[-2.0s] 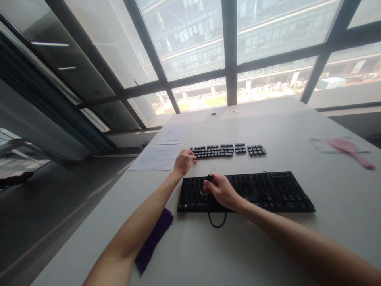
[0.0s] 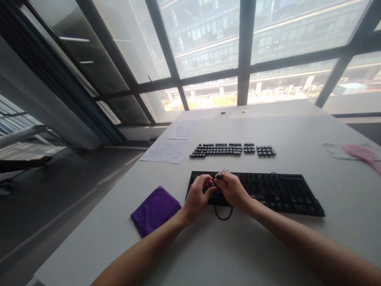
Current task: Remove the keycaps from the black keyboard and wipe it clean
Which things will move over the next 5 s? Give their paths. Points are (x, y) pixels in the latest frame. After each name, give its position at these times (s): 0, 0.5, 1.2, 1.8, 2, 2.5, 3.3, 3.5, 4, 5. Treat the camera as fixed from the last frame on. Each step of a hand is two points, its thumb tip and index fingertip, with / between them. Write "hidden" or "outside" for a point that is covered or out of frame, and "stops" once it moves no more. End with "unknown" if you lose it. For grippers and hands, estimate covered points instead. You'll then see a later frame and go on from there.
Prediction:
wire keycap puller: (219, 176) (224, 170) (223, 171) (223, 170) (226, 168) (217, 182) (226, 179) (226, 178) (230, 171) (229, 171)
black keycap: (212, 183) (206, 163) (207, 157) (205, 153) hidden hidden hidden hidden hidden hidden
black keycap: hidden hidden hidden hidden hidden hidden (220, 186) (220, 184) (216, 172) (209, 154)
left hand: (215, 186)/(214, 181) (208, 166)/(208, 163) (210, 159)/(210, 158) (207, 153)/(208, 151) (206, 156)/(209, 156) (212, 179)/(218, 179) (223, 189)/(222, 188) (223, 188)/(220, 184) (218, 175)/(216, 172) (211, 156)/(212, 156)
right hand: (216, 179)/(215, 184) (219, 172)/(219, 180) (217, 173)/(218, 181) (218, 172)/(219, 180) (221, 170)/(221, 176) (216, 186)/(219, 193) (222, 181)/(223, 186) (223, 180)/(223, 186) (225, 173)/(226, 180) (224, 173)/(225, 181)

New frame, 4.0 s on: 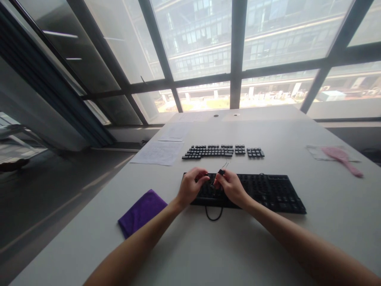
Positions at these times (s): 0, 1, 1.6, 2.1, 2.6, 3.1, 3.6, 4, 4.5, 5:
wire keycap puller: (221, 172) (220, 173) (223, 172) (216, 184) (213, 191) (220, 179) (220, 177) (222, 174) stops
black keycap: (207, 174) (201, 156) hidden hidden hidden hidden hidden hidden hidden hidden
black keycap: hidden hidden hidden hidden hidden (216, 187) (215, 186) (217, 185) (206, 155) (206, 158)
left hand: (208, 177)/(207, 174) (203, 158)/(204, 158) (201, 159)/(205, 159) (209, 183)/(214, 184) (211, 197)/(214, 195) (217, 192)/(217, 191) (216, 190)/(216, 186) (217, 189)/(220, 186) (209, 157)/(208, 155) (208, 158)/(209, 158)
right hand: (216, 174)/(216, 182) (215, 174)/(216, 183) (218, 175)/(218, 181) (214, 188)/(216, 193) (214, 192)/(215, 198) (217, 184)/(218, 190) (217, 180)/(217, 184) (218, 177)/(219, 183) (220, 174)/(221, 181) (219, 174)/(220, 182)

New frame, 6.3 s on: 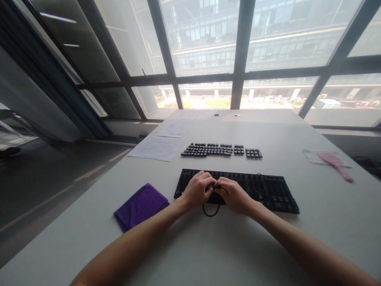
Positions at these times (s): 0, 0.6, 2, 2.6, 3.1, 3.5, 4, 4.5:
wire keycap puller: (217, 185) (225, 180) (228, 172) (226, 173) (227, 174) (229, 173) (222, 186) (231, 177)
black keycap: hidden (220, 187) (209, 161) (209, 157) (207, 154) hidden hidden hidden
left hand: (212, 186)/(216, 187) (221, 192)/(221, 189) (211, 162)/(210, 161) (211, 157)/(212, 159) (209, 155)/(210, 155) (218, 167)/(220, 167) (217, 190)/(220, 191) (225, 192)/(224, 191)
right hand: (217, 189)/(217, 194) (222, 182)/(221, 186) (224, 175)/(224, 181) (223, 176)/(223, 182) (223, 175)/(223, 183) (226, 176)/(226, 180) (224, 189)/(221, 192) (227, 182)/(226, 185)

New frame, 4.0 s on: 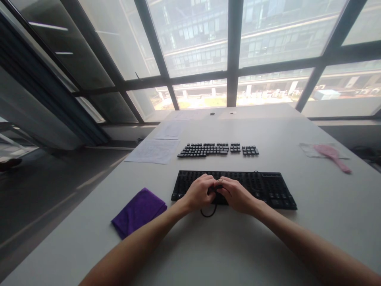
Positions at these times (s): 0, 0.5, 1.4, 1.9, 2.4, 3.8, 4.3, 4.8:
wire keycap puller: (218, 187) (226, 177) (227, 172) (227, 172) (227, 172) (223, 187) (233, 177) (233, 175)
black keycap: hidden (222, 187) (222, 183) (209, 158) (208, 156) hidden hidden hidden
left hand: (213, 191)/(216, 191) (221, 193)/(221, 191) (221, 188)/(223, 183) (208, 160)/(209, 158) (209, 157)/(210, 157) (221, 195)/(224, 192) (227, 191)/(228, 188) (228, 192)/(230, 188)
right hand: (219, 189)/(217, 192) (223, 182)/(221, 185) (223, 174)/(224, 181) (223, 174)/(223, 181) (223, 174)/(223, 181) (225, 190)/(224, 195) (230, 180)/(227, 183) (230, 178)/(229, 182)

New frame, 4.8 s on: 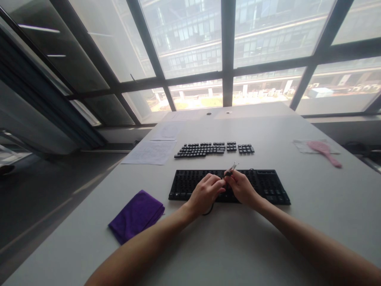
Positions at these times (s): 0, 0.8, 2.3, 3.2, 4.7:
wire keycap puller: (228, 173) (230, 170) (225, 178) (234, 174) (251, 163)
black keycap: (224, 185) (209, 158) (208, 155) hidden hidden
black keycap: hidden hidden hidden (229, 184) (213, 155)
left hand: (224, 190)/(226, 186) (210, 160)/(211, 160) (219, 179)/(223, 179) (229, 188)/(228, 185) (214, 156)/(213, 156)
right hand: (225, 177)/(225, 180) (226, 173)/(226, 177) (225, 181)/(228, 187) (231, 178)/(230, 183) (248, 160)/(244, 168)

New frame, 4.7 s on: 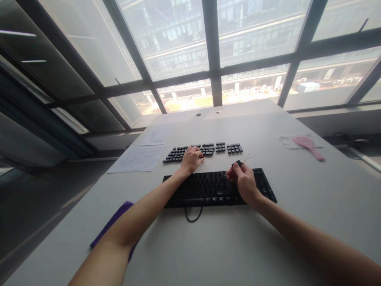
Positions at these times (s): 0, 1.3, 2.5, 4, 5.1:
left hand: (204, 158)/(203, 158) (227, 199)/(226, 192) (224, 194)/(228, 192) (227, 194)/(231, 192) (220, 184)/(223, 181)

